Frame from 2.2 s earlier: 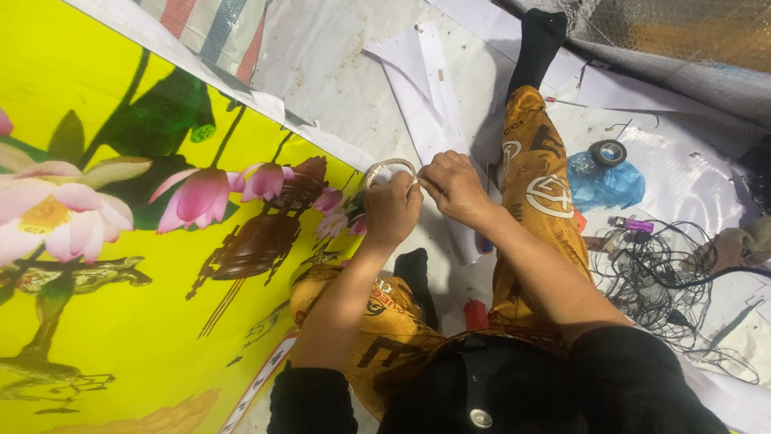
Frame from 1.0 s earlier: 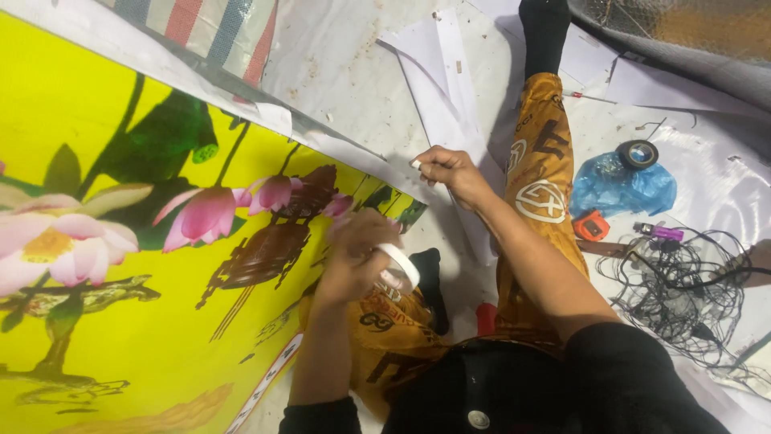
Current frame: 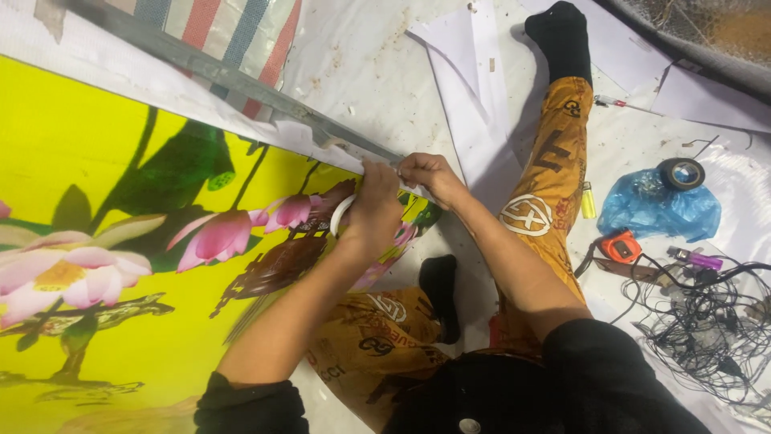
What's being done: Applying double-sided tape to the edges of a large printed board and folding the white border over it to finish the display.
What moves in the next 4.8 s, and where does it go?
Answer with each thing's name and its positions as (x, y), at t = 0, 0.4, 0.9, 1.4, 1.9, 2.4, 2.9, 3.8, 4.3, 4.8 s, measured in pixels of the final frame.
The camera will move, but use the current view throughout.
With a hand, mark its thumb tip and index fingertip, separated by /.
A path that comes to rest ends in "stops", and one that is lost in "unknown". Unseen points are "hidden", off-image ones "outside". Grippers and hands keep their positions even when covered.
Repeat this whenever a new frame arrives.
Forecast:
white double-sided tape roll: (343, 216) (337, 208) (336, 208) (338, 210) (339, 213) (338, 213) hidden hidden (404, 265) (397, 277)
large yellow lotus-print board: (139, 294) (145, 291) (144, 298) (147, 304) (143, 301) (143, 303) (140, 298) (140, 298) (140, 293) (139, 276)
left hand: (395, 207)/(385, 188) (385, 197)/(378, 189) (380, 193)/(379, 189) (380, 196)/(383, 189) (385, 194)/(384, 186) (384, 191)/(384, 181) (383, 187)/(385, 181) (383, 191)/(385, 183) (415, 264)/(409, 271) (397, 267)/(399, 263)
right hand: (403, 172)/(399, 169) (403, 168)/(398, 159) (403, 167)/(396, 156) (403, 163)/(400, 143) (395, 167)/(396, 159) (396, 172)/(392, 163) (396, 170)/(386, 167) (389, 159)/(391, 159) (429, 138)/(414, 139) (418, 200)/(413, 174)

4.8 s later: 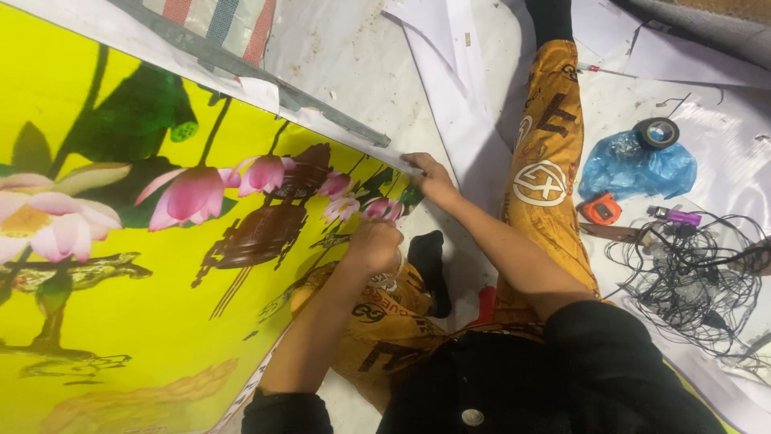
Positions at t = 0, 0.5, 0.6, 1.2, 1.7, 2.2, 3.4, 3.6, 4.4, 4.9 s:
white double-sided tape roll: (390, 262) (401, 241) (402, 236) (396, 228) (395, 228) (395, 228) (398, 253) stops
large yellow lotus-print board: (123, 265) (125, 282) (124, 284) (134, 295) (135, 298) (139, 297) (147, 296) (146, 295) (116, 327) (123, 321)
left hand: (389, 252)/(392, 248) (398, 215)/(397, 215) (396, 216)/(394, 207) (381, 215)/(384, 210) (381, 216)/(382, 213) (379, 212)/(381, 211) (398, 234)/(397, 230) (397, 237)/(397, 231) (397, 237)/(401, 235) (391, 236)/(395, 233)
right hand: (408, 182)/(401, 157) (406, 161)/(401, 145) (405, 151)/(394, 137) (382, 151)/(369, 157) (378, 153)/(371, 159) (368, 154)/(368, 170) (343, 144)/(326, 128) (343, 138)/(330, 131) (116, 26)/outside (111, 27)/(117, 32)

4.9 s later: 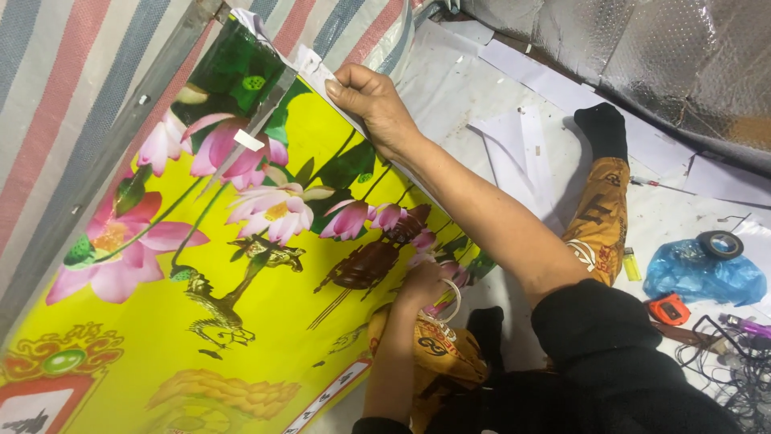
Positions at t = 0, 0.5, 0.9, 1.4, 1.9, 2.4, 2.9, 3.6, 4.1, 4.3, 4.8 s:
white double-sided tape roll: (442, 299) (442, 300) (400, 274) (332, 153) (321, 132) (329, 136) (333, 134) (376, 272) (402, 248) (421, 248) (441, 213)
large yellow lotus-print board: (237, 291) (242, 284) (245, 285) (265, 294) (257, 279) (260, 283) (264, 284) (241, 274) stops
left hand: (440, 283)/(444, 281) (442, 286)/(444, 286) (393, 270)/(397, 240) (328, 110)/(328, 72) (318, 72)/(303, 65) (317, 80)/(300, 75) (327, 88)/(307, 77) (354, 246)/(361, 220) (385, 236)/(382, 220) (421, 243)/(412, 223) (456, 245)/(459, 237)
right hand: (330, 91)/(330, 94) (330, 91)/(334, 95) (334, 91)/(335, 93) (333, 96)/(335, 100) (327, 129)/(321, 89) (333, 131)/(328, 105) (334, 130)/(332, 113) (372, 111)/(352, 62) (425, 248)/(414, 222) (442, 249)/(431, 237) (484, 225)/(479, 197)

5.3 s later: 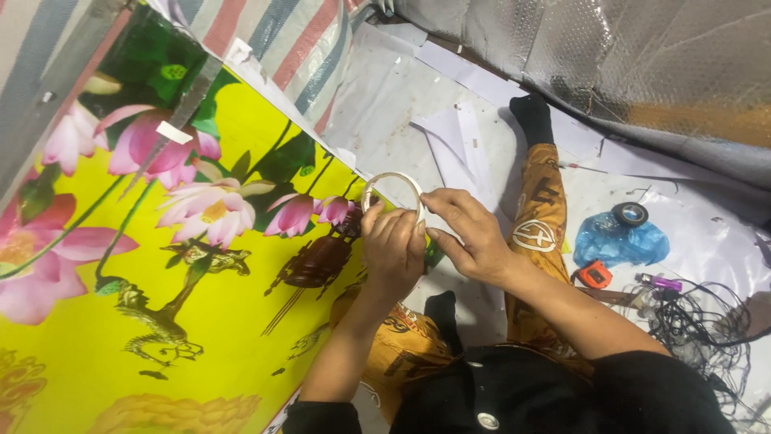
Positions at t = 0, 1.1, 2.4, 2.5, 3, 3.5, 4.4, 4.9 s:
white double-sided tape roll: (393, 201) (399, 206) (397, 208) (399, 209) (435, 218) (516, 219) (607, 234) (639, 237)
large yellow lotus-print board: (187, 289) (187, 289) (187, 289) (187, 289) (187, 289) (187, 289) (187, 289) (197, 305)
left hand: (422, 225)/(420, 214) (405, 231)/(409, 224) (420, 224)/(417, 221) (421, 224)/(418, 222) (449, 241)/(445, 234) (483, 231)/(487, 235) (488, 214)/(487, 190) (273, 156)/(273, 97)
right hand: (429, 227)/(421, 197) (429, 217)/(431, 219) (426, 216)/(426, 215) (428, 218)/(430, 219) (461, 198)/(464, 200) (548, 219)/(549, 216) (592, 235)/(592, 237) (618, 226)/(623, 229)

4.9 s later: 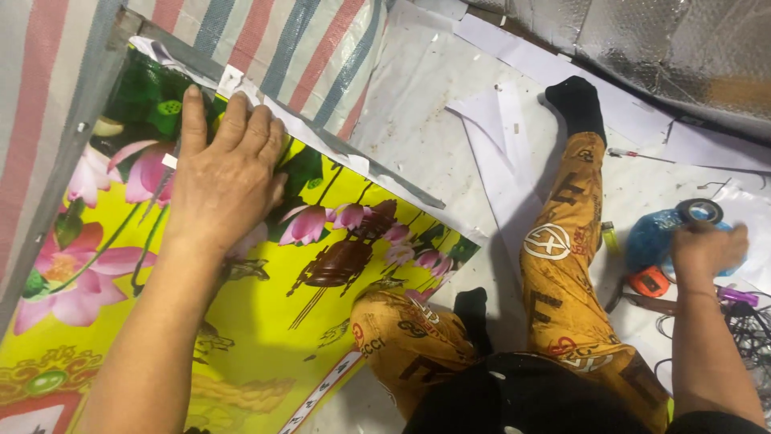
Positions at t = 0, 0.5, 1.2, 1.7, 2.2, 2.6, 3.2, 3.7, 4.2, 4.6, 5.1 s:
white double-sided tape roll: (705, 241) (674, 260) stops
large yellow lotus-print board: (229, 299) (223, 304) (227, 325) (229, 326) (227, 323) (226, 324) (226, 322) (229, 317) stops
small piece of white tape: hidden (406, 109) hidden hidden (302, 146) (302, 145) (303, 144) hidden hidden hidden hidden
left hand: (277, 171)/(273, 114) (287, 169)/(271, 105) (312, 170)/(281, 81) (311, 168)/(277, 93) (312, 158)/(260, 130) (310, 156)/(260, 148) (304, 158)/(267, 126) (303, 155)/(286, 124) (299, 153)/(275, 136) (304, 153)/(285, 124) (298, 150)/(274, 107)
right hand: (680, 226)/(686, 229) (411, 119)/(413, 109) (299, 130)/(289, 122) (290, 137)/(278, 131) (299, 134)/(282, 127) (304, 147)/(285, 138) (302, 134)/(288, 125) (304, 139)/(290, 128) (301, 145)/(280, 139) (302, 145)/(300, 151) (294, 142)/(286, 139)

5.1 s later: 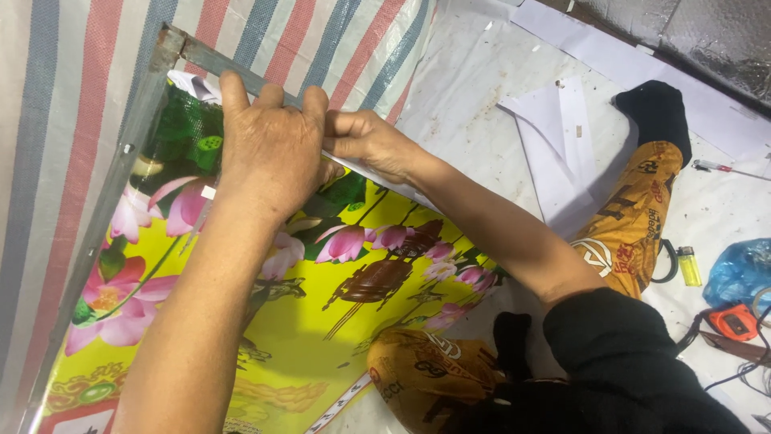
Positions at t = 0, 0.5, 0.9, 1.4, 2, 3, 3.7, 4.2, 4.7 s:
large yellow lotus-print board: (259, 313) (256, 318) (258, 320) (256, 317) (260, 319) (272, 314) (254, 274) (252, 290) (251, 305)
left hand: (328, 157)/(305, 114) (331, 153)/(308, 116) (336, 155)/(307, 111) (319, 173)/(328, 71) (313, 164)/(323, 76) (362, 203)/(370, 99) (492, 255)/(490, 248) (495, 242)/(495, 235) (494, 244)/(495, 239)
right hand: (325, 148)/(317, 144) (334, 153)/(319, 168) (334, 149)/(323, 162) (336, 132)/(332, 142) (331, 148)/(331, 160) (427, 78)/(389, 84) (511, 255)/(514, 249) (505, 275)/(513, 242) (506, 258)/(508, 233)

